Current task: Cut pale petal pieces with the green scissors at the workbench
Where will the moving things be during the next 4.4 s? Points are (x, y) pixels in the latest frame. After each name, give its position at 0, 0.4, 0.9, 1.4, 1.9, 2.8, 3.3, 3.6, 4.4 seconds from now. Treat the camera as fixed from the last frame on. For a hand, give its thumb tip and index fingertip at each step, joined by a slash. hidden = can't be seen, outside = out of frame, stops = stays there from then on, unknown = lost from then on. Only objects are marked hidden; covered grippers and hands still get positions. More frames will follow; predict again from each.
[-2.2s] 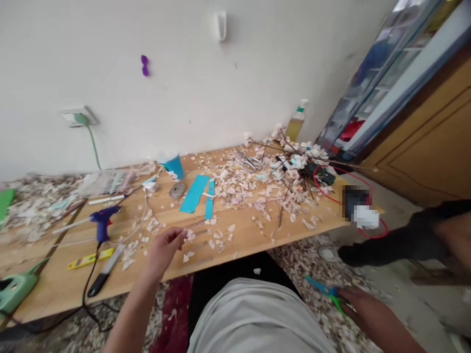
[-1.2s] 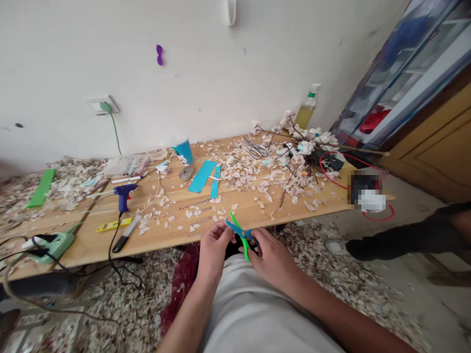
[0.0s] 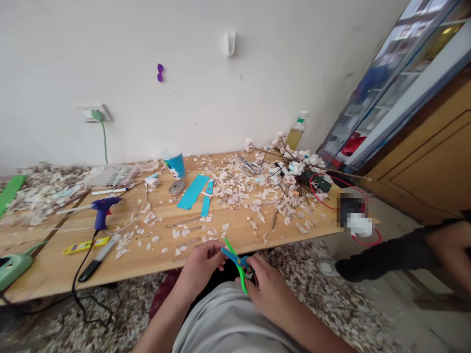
green and blue scissors: (238, 262) (240, 263) (237, 263) (236, 261) (233, 255) (236, 254) (237, 253) (241, 250) (275, 259)
pale petal piece: (222, 250) (225, 256) (223, 253) (222, 250) (217, 241) (221, 240) (219, 239) (219, 239) (209, 239)
left hand: (232, 251)/(229, 255) (229, 252)/(227, 260) (230, 253)/(227, 256) (227, 246)/(227, 250) (222, 238)/(222, 243) (226, 244)/(227, 240) (223, 242)/(225, 244) (223, 241)/(222, 246) (213, 236)/(208, 239)
right hand: (244, 278)/(244, 271) (250, 273)/(245, 271) (241, 279)/(241, 271) (240, 276)/(242, 269) (238, 266)/(238, 260) (239, 267)/(241, 258) (243, 264)/(244, 259) (256, 257)/(252, 255) (278, 271)/(271, 262)

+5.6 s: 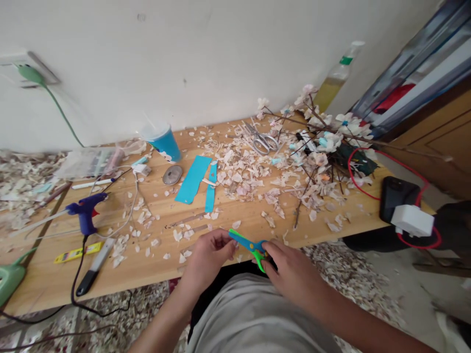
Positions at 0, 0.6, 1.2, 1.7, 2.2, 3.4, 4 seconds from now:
green and blue scissors: (252, 246) (250, 246) (258, 241) (290, 276) (223, 302) (374, 292) (271, 258)
pale petal piece: (234, 242) (234, 237) (231, 236) (124, 237) hidden hidden hidden
left hand: (239, 241)/(237, 244) (237, 241)/(239, 239) (229, 234)/(227, 239) (122, 236)/(119, 232) (132, 243)/(134, 236) (234, 227)/(236, 217) (159, 200)/(162, 195)
right hand: (265, 257)/(261, 256) (257, 260)/(258, 256) (267, 254)/(264, 255) (282, 277)/(277, 258) (230, 302)/(218, 287) (389, 293)/(380, 277) (284, 264)/(275, 262)

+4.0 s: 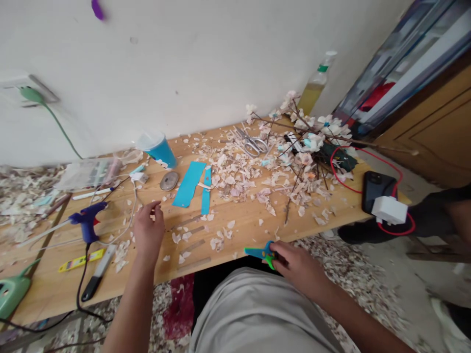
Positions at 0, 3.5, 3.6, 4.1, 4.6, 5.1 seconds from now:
green and blue scissors: (264, 254) (187, 235) (184, 236) (185, 237) (183, 229) (196, 230)
black smartphone: (378, 190) (378, 190) (378, 190) (380, 195) (382, 200) (342, 205)
white charger block: (389, 211) (351, 200) (340, 201) (294, 205) stops
red charging cable: (353, 148) (353, 148) (353, 149) (352, 151) (380, 149) (377, 165)
left hand: (158, 206)/(160, 201) (196, 223)/(202, 222) (193, 225)/(200, 223) (193, 224)/(200, 222) (193, 219)/(200, 218) (205, 221)/(212, 220)
right hand: (276, 258)/(268, 257) (340, 193)/(360, 189) unknown

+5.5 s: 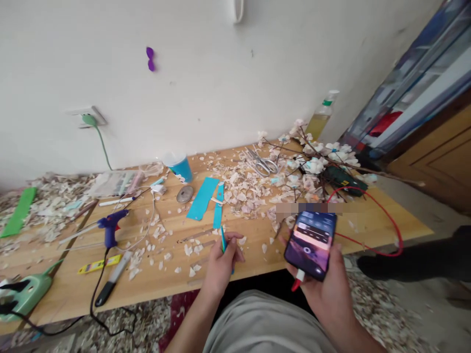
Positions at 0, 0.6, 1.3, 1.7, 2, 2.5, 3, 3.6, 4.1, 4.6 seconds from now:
green and blue scissors: (224, 243) (239, 248) stops
black smartphone: (311, 242) (268, 231) (259, 227) (260, 229) (267, 234) (269, 236) (269, 236) (270, 237) (269, 236) (264, 234)
red charging cable: (394, 224) (392, 241) (396, 246) stops
left hand: (237, 237)/(242, 238) (246, 226)/(254, 223) (245, 226)/(249, 221) (246, 227)/(248, 222) (253, 233)/(254, 227) (256, 236)/(256, 228) (255, 235)/(256, 229) (257, 236)/(257, 229) (255, 236)/(257, 230) (252, 234)/(253, 228)
right hand: (334, 241)/(307, 231) (268, 237)/(273, 223) (271, 236)/(269, 220) (275, 232)/(268, 223) (275, 222)/(270, 216) (273, 212)/(268, 214) (274, 221)/(270, 214) (274, 220)/(269, 214) (273, 221)/(269, 216) (272, 234)/(267, 217)

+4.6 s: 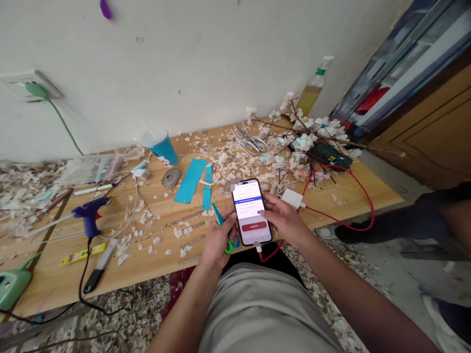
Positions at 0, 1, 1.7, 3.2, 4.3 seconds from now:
green and blue scissors: (224, 227) (264, 252) (281, 266) (27, 292) (209, 263)
black smartphone: (251, 212) (244, 207) (244, 210) (266, 205) (225, 219)
left hand: (238, 213)/(240, 208) (260, 240)/(267, 225) (267, 245)/(272, 236) (69, 273)/(65, 276) (222, 257)/(217, 259)
right hand: (258, 211)/(254, 195) (255, 210)/(247, 205) (256, 214)/(248, 206) (277, 198)/(273, 197) (267, 209)/(264, 199)

